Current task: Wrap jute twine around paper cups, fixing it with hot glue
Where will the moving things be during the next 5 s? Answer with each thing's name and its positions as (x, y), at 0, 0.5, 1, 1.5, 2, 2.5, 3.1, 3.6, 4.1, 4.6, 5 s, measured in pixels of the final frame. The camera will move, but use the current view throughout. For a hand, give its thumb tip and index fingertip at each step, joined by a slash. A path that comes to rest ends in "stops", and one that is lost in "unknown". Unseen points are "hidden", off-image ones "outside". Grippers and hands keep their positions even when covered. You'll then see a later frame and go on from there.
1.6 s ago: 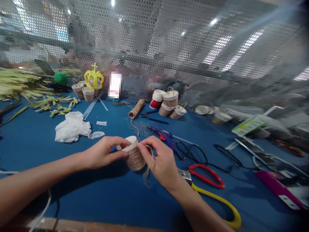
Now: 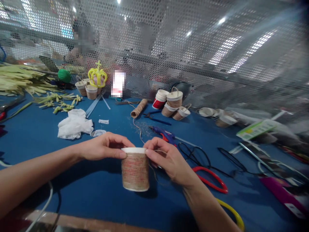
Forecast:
twine-wrapped paper cup: (135, 169) (137, 171) (134, 163) (131, 153) (131, 144) (130, 147) (129, 144) (130, 141) stops
blue hot glue gun: (166, 135) (166, 135) (166, 135) (166, 135) (166, 135) (165, 135) (171, 132) (163, 149) (160, 151) stops
jute twine strand: (154, 169) (154, 173) (156, 182) (147, 182) (144, 179) (141, 187) (140, 181) (140, 178) (138, 178) (140, 179) (140, 180)
left hand: (129, 157)/(136, 152) (125, 157)/(129, 157) (131, 165)/(132, 159) (133, 155)/(129, 156) (127, 143)/(125, 145) (125, 148)/(120, 151) (124, 144)/(121, 145) (126, 141)/(122, 143) (125, 140)/(128, 135) stops
right hand: (145, 149)/(150, 153) (145, 150)/(151, 153) (141, 152)/(144, 156) (135, 155)/(135, 158) (164, 133)/(165, 130) (165, 139)/(167, 138) (159, 138)/(156, 138) (157, 157)/(151, 154) (156, 151)/(151, 156) (155, 152)/(151, 156) (157, 155)/(150, 155)

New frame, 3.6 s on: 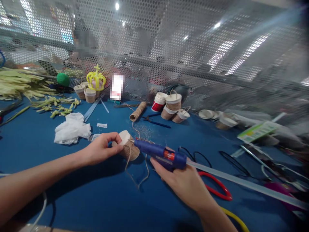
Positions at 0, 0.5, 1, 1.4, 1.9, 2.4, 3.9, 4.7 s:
blue hot glue gun: (163, 155) (158, 157) (160, 156) (160, 157) (156, 158) (162, 155) (164, 151) (165, 147)
left hand: (124, 146)/(120, 148) (123, 145)/(126, 139) (123, 145)/(127, 139) stops
right hand: (156, 163)/(150, 160) (154, 157)/(150, 162) (154, 158)/(150, 163) (156, 161)/(149, 161) (154, 160)/(146, 164) (162, 162)/(148, 159) (159, 161)/(150, 157) (161, 157)/(151, 156)

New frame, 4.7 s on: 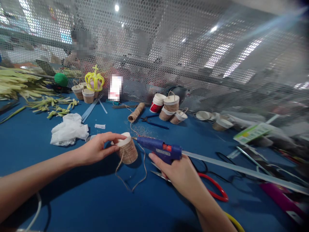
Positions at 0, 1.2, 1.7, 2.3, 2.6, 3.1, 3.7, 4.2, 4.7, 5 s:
twine-wrapped paper cup: (127, 149) (127, 149) (127, 148) (127, 149) (126, 149) (127, 149) (125, 149) (124, 148) (127, 152) (131, 160)
blue hot glue gun: (162, 149) (161, 154) (160, 148) (160, 156) (159, 156) (162, 146) (162, 130) (166, 145) stops
jute twine strand: (132, 189) (133, 189) (133, 189) (132, 189) (132, 190) (132, 189) (132, 191) (132, 191) (144, 168) (148, 171)
left hand: (119, 146)/(126, 140) (118, 146)/(126, 138) (119, 146)/(126, 140) (118, 147)/(126, 139) (119, 146)/(126, 138) (119, 147)/(126, 140) (118, 146)/(124, 141) (118, 145)/(122, 140) (120, 151)/(126, 146) (123, 155)/(129, 151)
right hand: (158, 158)/(148, 158) (157, 164)/(145, 161) (152, 155)/(147, 155) (153, 165)/(144, 162) (152, 164)/(144, 162) (151, 151)/(152, 160) (163, 134)/(161, 142) (134, 152)/(139, 153) (139, 145)/(137, 150) (144, 144)/(143, 147)

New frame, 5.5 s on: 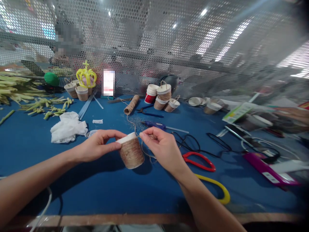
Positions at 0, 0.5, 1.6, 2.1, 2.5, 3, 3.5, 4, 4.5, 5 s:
twine-wrapped paper cup: (130, 151) (131, 154) (125, 158) (123, 159) (125, 158) (124, 154) (121, 136) (121, 138) (127, 143) (125, 138)
blue hot glue gun: (156, 126) (156, 126) (156, 126) (156, 126) (156, 126) (156, 126) (156, 126) (158, 127) (161, 118) (155, 137)
jute twine strand: (147, 154) (149, 155) (146, 160) (145, 162) (136, 152) (132, 151) (124, 151) (134, 169) (135, 170) (134, 167)
left hand: (122, 145)/(129, 140) (121, 146)/(129, 142) (123, 154)/(124, 150) (125, 150)/(122, 152) (125, 153)/(125, 152) (124, 151)/(124, 155) (119, 133)/(117, 138) (117, 139)/(116, 144) (121, 142)/(120, 145) (120, 136)/(118, 141)
right hand: (140, 134)/(141, 137) (139, 137)/(141, 141) (133, 146)/(138, 148) (134, 147)/(138, 149) (133, 149)/(137, 151) (132, 150)/(134, 155) (127, 162)/(124, 165) (159, 131)/(162, 132) (152, 129)/(155, 130) (145, 143)/(147, 146)

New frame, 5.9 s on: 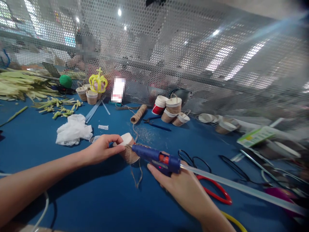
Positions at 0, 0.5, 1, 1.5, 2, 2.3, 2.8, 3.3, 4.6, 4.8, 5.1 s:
blue hot glue gun: (159, 159) (161, 158) (161, 159) (163, 156) (163, 157) (163, 157) (161, 158) (164, 154) (163, 152) (163, 153) (162, 155)
right hand: (152, 161)/(152, 165) (155, 167)/(149, 165) (152, 165)/(148, 164) (159, 166)/(150, 164) (157, 165)/(150, 165) (155, 161)/(150, 164) (154, 162)/(150, 165) (154, 160)/(153, 167) (154, 158)/(158, 168) (154, 158)/(158, 168) (152, 161)/(163, 172)

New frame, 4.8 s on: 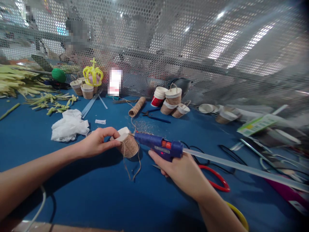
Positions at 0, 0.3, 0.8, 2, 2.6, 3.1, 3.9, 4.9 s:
twine-wrapped paper cup: (127, 143) (127, 143) (127, 143) (126, 143) (127, 142) (126, 144) (124, 142) (128, 158)
blue hot glue gun: (161, 146) (160, 148) (159, 148) (157, 151) (160, 146) (173, 126) (167, 139) (167, 139)
jute twine strand: (133, 178) (133, 178) (133, 179) (135, 179) (133, 178) (132, 178) (133, 179) (137, 145)
left hand: (120, 141)/(119, 143) (121, 141)/(119, 144) (120, 141)/(119, 144) (121, 142)/(119, 144) (121, 142)/(118, 144) (119, 141)/(119, 142) (120, 141)/(118, 142) (122, 153)/(120, 156)
right hand: (152, 151)/(156, 160) (150, 153)/(161, 165) (149, 154)/(156, 162) (149, 157)/(147, 160) (151, 152)/(153, 161) (165, 129)/(166, 134) (130, 152)/(136, 147) (139, 145)/(141, 151)

